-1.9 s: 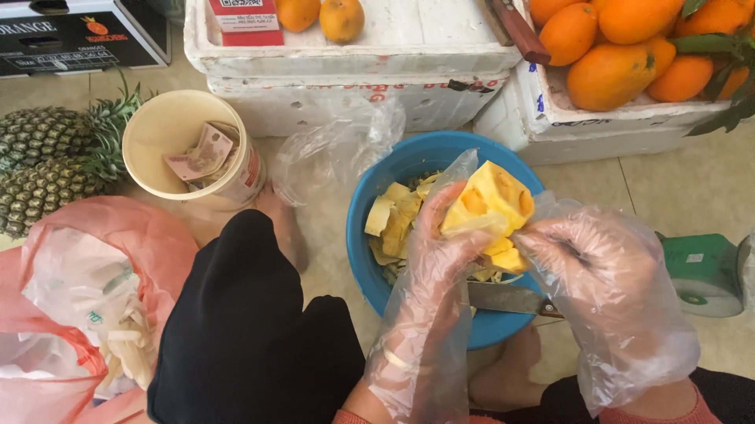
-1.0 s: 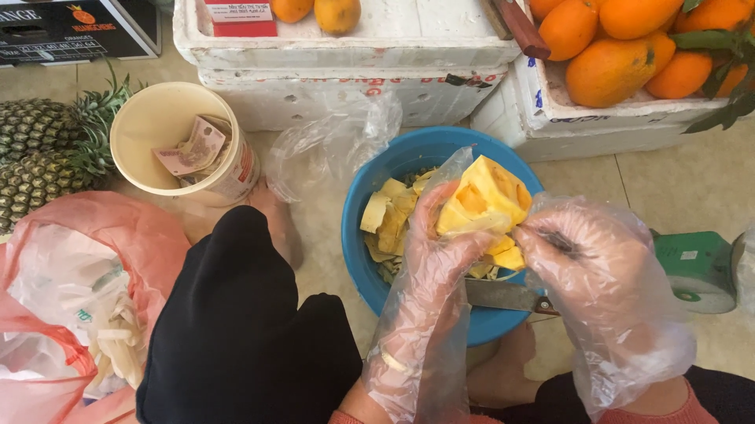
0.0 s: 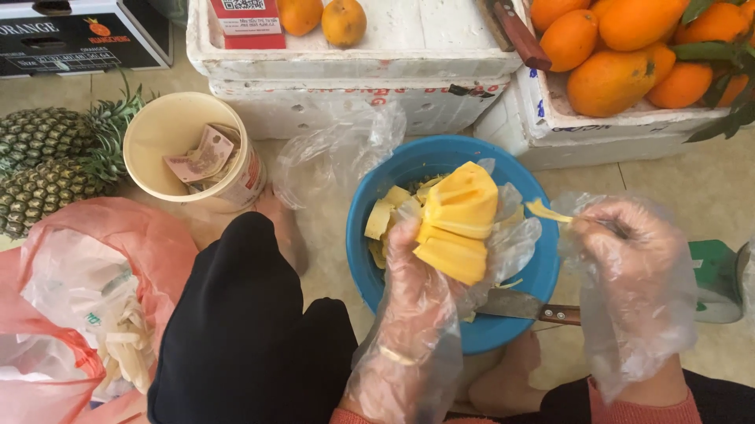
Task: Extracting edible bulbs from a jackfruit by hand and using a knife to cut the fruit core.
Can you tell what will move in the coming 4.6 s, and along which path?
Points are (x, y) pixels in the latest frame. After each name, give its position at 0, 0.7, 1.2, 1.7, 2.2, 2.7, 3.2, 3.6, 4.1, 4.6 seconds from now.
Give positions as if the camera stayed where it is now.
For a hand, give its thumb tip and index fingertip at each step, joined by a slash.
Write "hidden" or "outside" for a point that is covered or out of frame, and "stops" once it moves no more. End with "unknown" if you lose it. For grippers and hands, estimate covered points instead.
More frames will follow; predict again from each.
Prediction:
yellow jackfruit bulb cluster: (458, 221) (482, 223) (499, 244) (487, 222) (489, 233) (494, 241) (482, 243) (483, 247) (481, 247) (494, 260)
left hand: (418, 220)/(459, 189) (437, 208)/(457, 194) (467, 198)/(455, 167) (511, 282)/(453, 191) (501, 283)/(482, 190) (484, 250)/(488, 196) (474, 244)/(482, 204) (468, 241)/(486, 211) (471, 243)/(481, 212) (464, 254)/(490, 206)
right hand: (583, 235)/(579, 224) (579, 210)/(566, 211) (520, 267)/(535, 163) (521, 240)/(503, 198) (579, 259)/(575, 232) (535, 263)/(530, 244) (523, 259)/(513, 248) (529, 250)/(517, 235) (516, 258)/(508, 249) (551, 227)/(539, 219)

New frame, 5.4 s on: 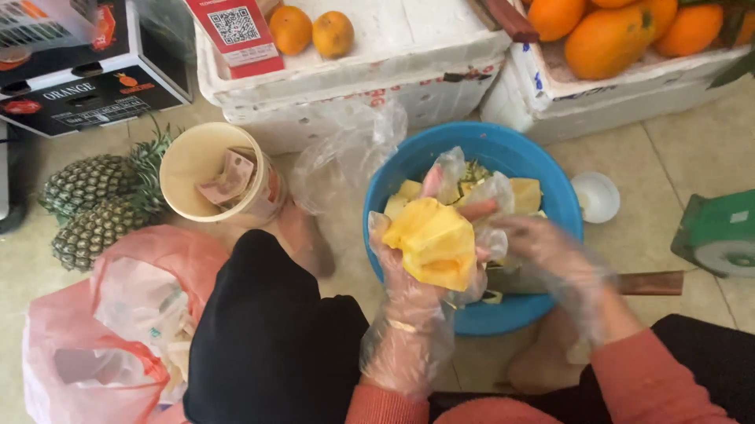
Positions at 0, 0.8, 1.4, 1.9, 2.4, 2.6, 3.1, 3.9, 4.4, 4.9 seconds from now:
yellow jackfruit bulb cluster: (433, 243) (456, 223) (597, 203) outside outside outside outside hidden hidden hidden
left hand: (373, 227)/(430, 173) (422, 201)/(438, 168) (463, 199)/(497, 144) (626, 243)/(587, 154) (605, 254)/(566, 190) (574, 251)/(532, 195) (585, 230)/(550, 170) (335, 208)/(220, 172) (283, 201)/(214, 197) (296, 193)/(240, 188)
right hand: (518, 245)/(501, 227) (510, 267)/(513, 179) (593, 251)/(599, 162) outside outside outside outside (469, 221)/(451, 181) (434, 190)/(430, 172) (418, 179)/(425, 173)

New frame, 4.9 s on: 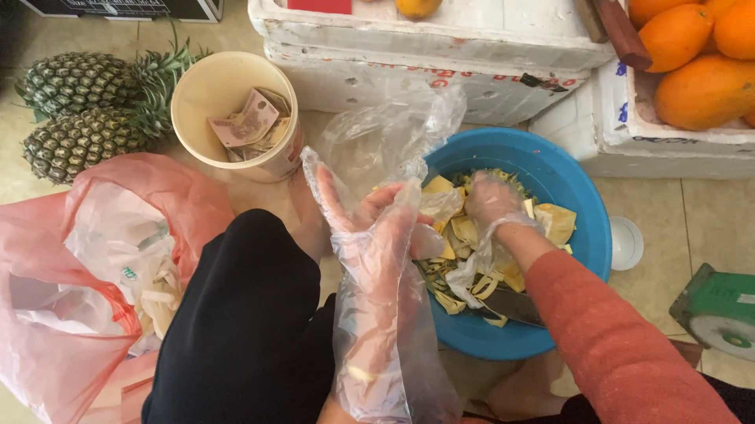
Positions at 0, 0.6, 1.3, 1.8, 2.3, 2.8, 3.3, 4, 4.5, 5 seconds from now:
yellow jackfruit piece with pale fibers: hidden (639, 248) (668, 302) (644, 312) (602, 277) (616, 292) (607, 295) (599, 286) (555, 263) (557, 242)
left hand: (406, 204)/(319, 171) (531, 290)/(457, 193) (684, 366)/(657, 245) (590, 267)/(627, 262) (574, 266)/(582, 235) (574, 275)/(578, 242) (577, 274)/(583, 251) (565, 274)/(572, 245) (524, 233)/(550, 234) (498, 213)/(525, 209)
right hand: (475, 191)/(480, 186) (656, 287)/(639, 225) (716, 355)/(722, 272) (720, 341)/outside (689, 348)/(699, 322) (663, 343)/(663, 327) (663, 349)/(649, 331) (730, 281)/(740, 263) (582, 261)/(586, 234) (584, 294)/(588, 281)

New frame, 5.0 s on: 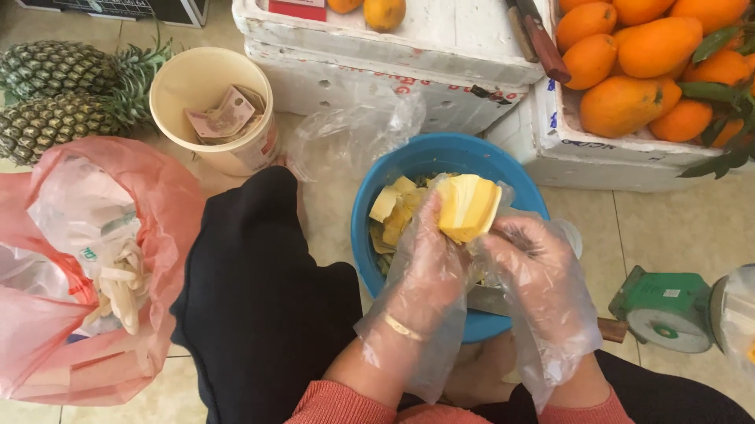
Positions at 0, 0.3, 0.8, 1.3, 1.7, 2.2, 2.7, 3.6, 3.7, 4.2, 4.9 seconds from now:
yellow jackfruit piece with pale fibers: (468, 207) (472, 209) (466, 210) (467, 209) (461, 221) (475, 233) (470, 238) (459, 233) (461, 235) (459, 232) (492, 241)
left hand: (424, 185)/(451, 189) (431, 185)/(449, 187) (432, 200)/(451, 191) (432, 197)/(461, 190) (438, 205)/(469, 202) (457, 220)/(493, 220) (455, 223)/(486, 217) (444, 202)/(463, 212) (447, 206)/(463, 215) (458, 242)/(460, 221) (468, 200)/(487, 189)
right hand: (481, 241)/(488, 234) (492, 241)/(492, 238) (491, 251)/(491, 240) (500, 253)/(497, 240) (551, 235)/(543, 222) (555, 231)/(541, 220) (570, 244)/(561, 231) (522, 252)/(513, 224) (505, 252)/(501, 232) (474, 267)/(475, 254) (521, 236)/(513, 220)

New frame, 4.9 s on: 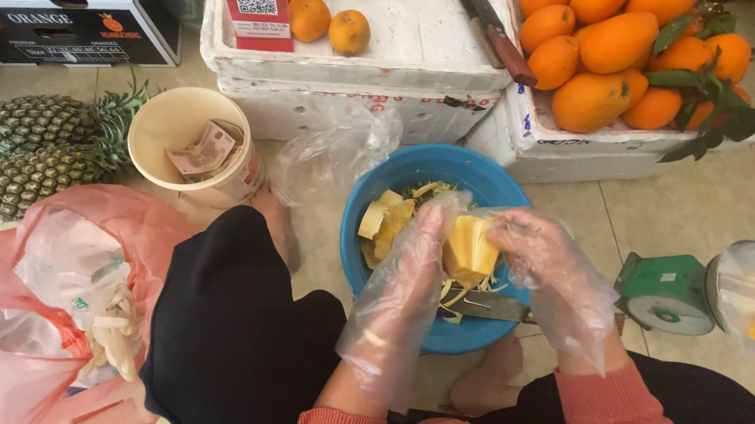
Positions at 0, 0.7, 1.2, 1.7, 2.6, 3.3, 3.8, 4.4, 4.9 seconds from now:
yellow jackfruit piece with pale fibers: (471, 246) (442, 231) (457, 233) (457, 235) (454, 232) (447, 237) (439, 238) (439, 235) (449, 237)
left hand: (437, 211)/(458, 197) (396, 209)/(431, 194) (434, 223)/(450, 204) (440, 232)/(453, 212) (450, 231)/(441, 205) (413, 214)/(437, 203) (409, 210)/(441, 199) (408, 217)/(433, 194) (436, 231)/(441, 199)
right hand: (500, 237)/(493, 223) (519, 254)/(526, 236) (475, 274)/(480, 258) (481, 274)/(484, 263) (479, 269)/(481, 259) (520, 246)/(524, 230) (580, 221)/(584, 225) (531, 231)/(519, 217) (490, 242)/(484, 239)

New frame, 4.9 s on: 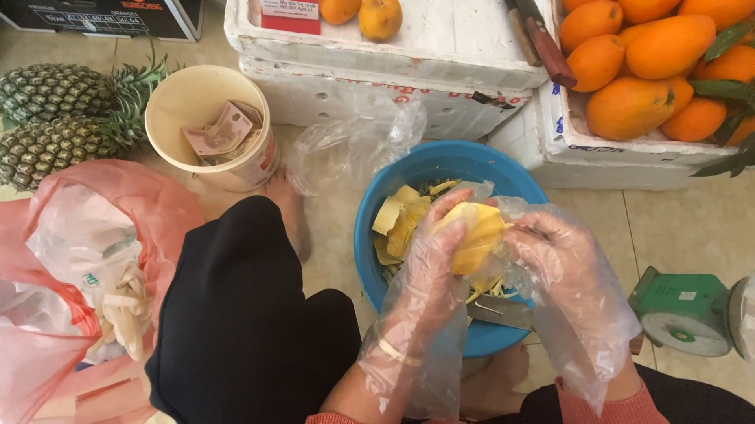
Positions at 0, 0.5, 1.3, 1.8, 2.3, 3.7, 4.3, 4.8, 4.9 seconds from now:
yellow jackfruit piece with pale fibers: (473, 236) (468, 240) (485, 240) (467, 234) (423, 207) (452, 221) (461, 229) (459, 254) (454, 253)
left hand: (462, 229)/(467, 194) (442, 219)/(457, 191) (468, 246)/(475, 207) (441, 234)/(446, 196) (415, 218)/(407, 183) (433, 220)/(434, 183) (434, 213)/(431, 183) (440, 211)/(467, 198) (441, 211)/(469, 198)
right hand: (516, 243)/(510, 240) (501, 259)/(500, 239) (498, 273)/(489, 250) (494, 276)/(494, 270) (582, 310)/(592, 296) (530, 232)/(516, 215) (487, 243)/(491, 245) (525, 239)/(535, 233) (543, 240)/(545, 238)

